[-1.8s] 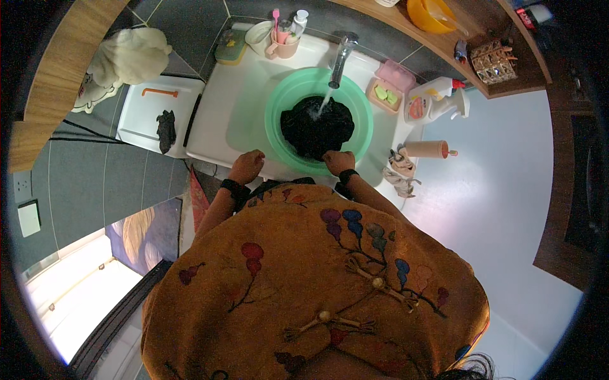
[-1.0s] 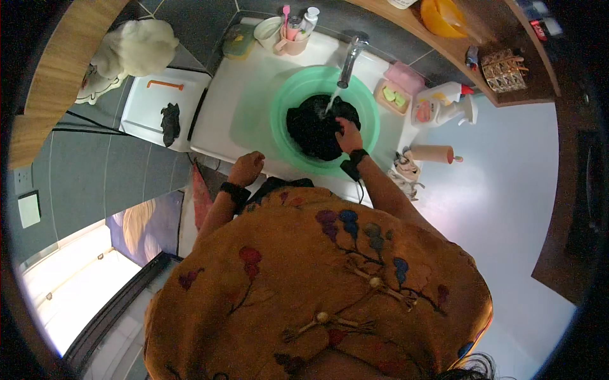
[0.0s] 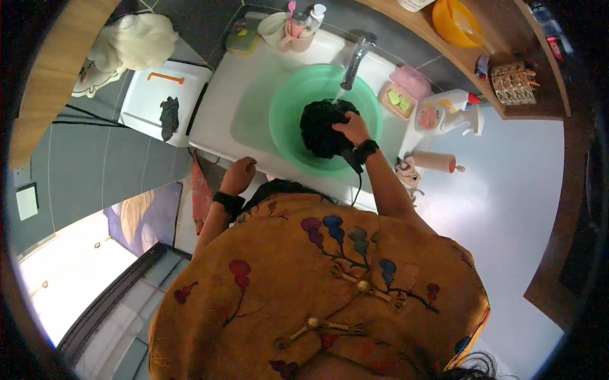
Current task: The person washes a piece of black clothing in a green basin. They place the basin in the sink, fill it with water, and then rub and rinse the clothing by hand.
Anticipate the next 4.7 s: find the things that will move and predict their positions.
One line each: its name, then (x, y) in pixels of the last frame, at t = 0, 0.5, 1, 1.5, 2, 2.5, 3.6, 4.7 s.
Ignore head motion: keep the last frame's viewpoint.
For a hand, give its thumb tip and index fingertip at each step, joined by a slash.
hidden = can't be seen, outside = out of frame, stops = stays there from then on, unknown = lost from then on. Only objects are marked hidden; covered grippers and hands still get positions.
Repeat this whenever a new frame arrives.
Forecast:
black garment: (328, 127) (326, 124) (318, 129) (328, 127) (319, 126) (316, 127) (319, 124) (320, 121)
left hand: (253, 165)/(253, 160) (252, 165)/(252, 160) (244, 175)/(243, 168) (252, 168)/(253, 163) (251, 168)/(251, 163) (245, 173)/(245, 166) (252, 163)/(253, 158) (241, 171)/(241, 165)
right hand: (333, 125)/(342, 115) (315, 137)/(317, 119) (316, 135)/(331, 113) (339, 116)/(345, 105) (303, 148)/(303, 133) (314, 137)/(319, 117) (317, 137)/(329, 116) (299, 134)/(312, 119)

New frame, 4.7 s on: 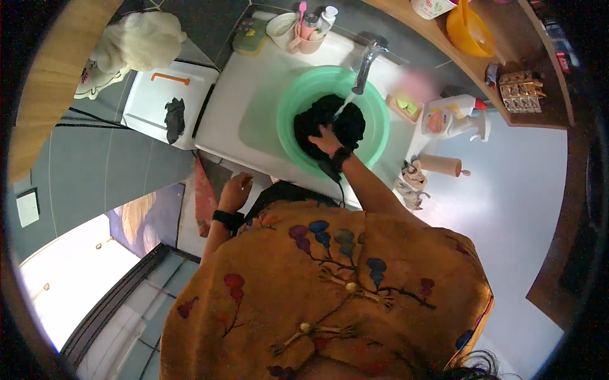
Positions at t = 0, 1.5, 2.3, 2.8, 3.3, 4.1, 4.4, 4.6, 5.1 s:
left hand: (251, 176)/(250, 170) (262, 168)/(261, 163) (256, 176)/(256, 171) (260, 170)/(260, 164) (260, 167)/(260, 162) (266, 163)/(267, 158) stops
right hand: (306, 137)/(319, 121) (379, 48)/(390, 41) (321, 161)/(324, 132) (312, 156)/(319, 137) (310, 147)/(318, 129) (373, 61)/(379, 41) (371, 66)/(380, 40) (371, 67)/(382, 39) (359, 98)/(376, 76)

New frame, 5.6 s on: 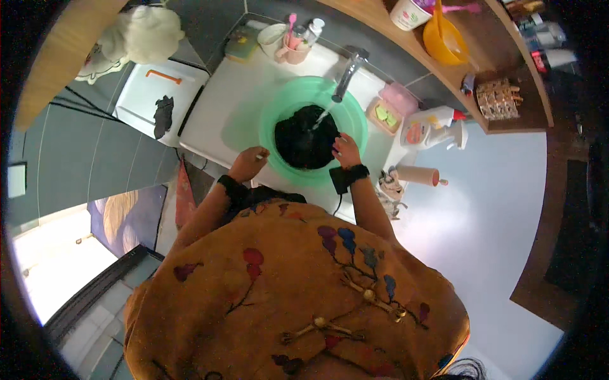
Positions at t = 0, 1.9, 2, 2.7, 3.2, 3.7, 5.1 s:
left hand: (264, 157)/(267, 153) (307, 165)/(314, 145) (306, 167)/(312, 149) (294, 123)/(298, 113) (295, 145)/(288, 127) (314, 163)/(323, 144) (258, 137)/(260, 133)
right hand: (331, 145)/(334, 133) (324, 133)/(317, 129) (322, 134)/(315, 130) (335, 135)/(338, 130) (315, 146)/(318, 134) (325, 156)/(327, 146) (347, 81)/(354, 54)

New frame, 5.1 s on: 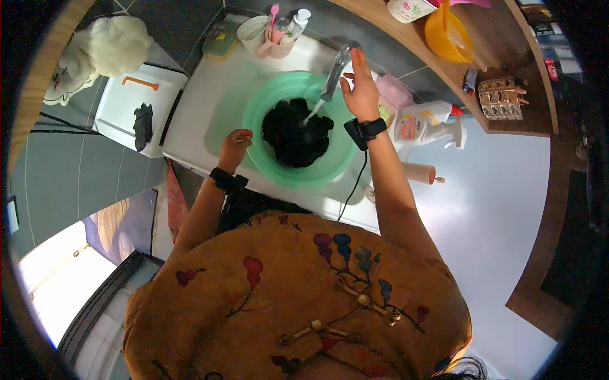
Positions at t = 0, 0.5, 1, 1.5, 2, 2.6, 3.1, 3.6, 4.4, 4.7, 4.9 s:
black garment: (296, 133) (296, 133) (301, 140) (298, 134) (295, 134) (295, 134) (295, 134) (295, 134) (291, 138) (295, 146) (294, 143)
left hand: (249, 136)/(250, 132) (278, 131)/(278, 124) (295, 140)/(284, 137) (286, 122)/(280, 115) (249, 129)/(249, 128) (253, 139)/(250, 134) stops
right hand: (345, 78)/(355, 49) (346, 80)/(359, 50) (345, 86)/(359, 52) (340, 83)/(353, 50) (342, 81)/(353, 50) (331, 147)/(334, 128) (323, 161)/(321, 157) (323, 160)/(321, 158) (295, 148)/(299, 146) (311, 156)/(311, 154) (320, 154)/(326, 140)

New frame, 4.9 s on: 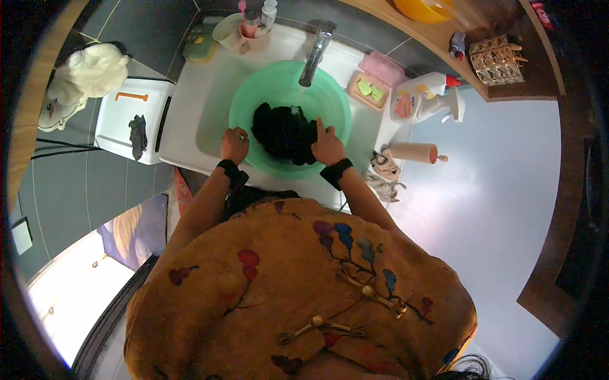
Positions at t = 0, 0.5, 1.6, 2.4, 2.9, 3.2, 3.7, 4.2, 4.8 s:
right hand: (313, 143)/(319, 127) (307, 154)/(310, 135) (279, 167)/(272, 146) (281, 149)/(284, 134) stops

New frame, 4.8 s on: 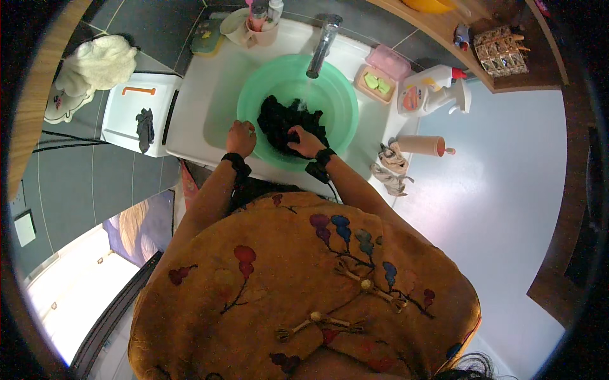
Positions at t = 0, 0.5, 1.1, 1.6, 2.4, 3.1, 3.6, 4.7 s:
chrome faucet lever: (332, 20) (332, 20) (332, 20) (332, 20) (332, 20) (332, 22) (335, 23) (342, 33)
left hand: (251, 132)/(250, 127) (251, 131)/(250, 127) (251, 131)/(250, 127) (251, 132)/(250, 128) (250, 131)/(249, 127) (252, 131)/(251, 128) (252, 130)/(252, 128) (242, 111)/(238, 105)

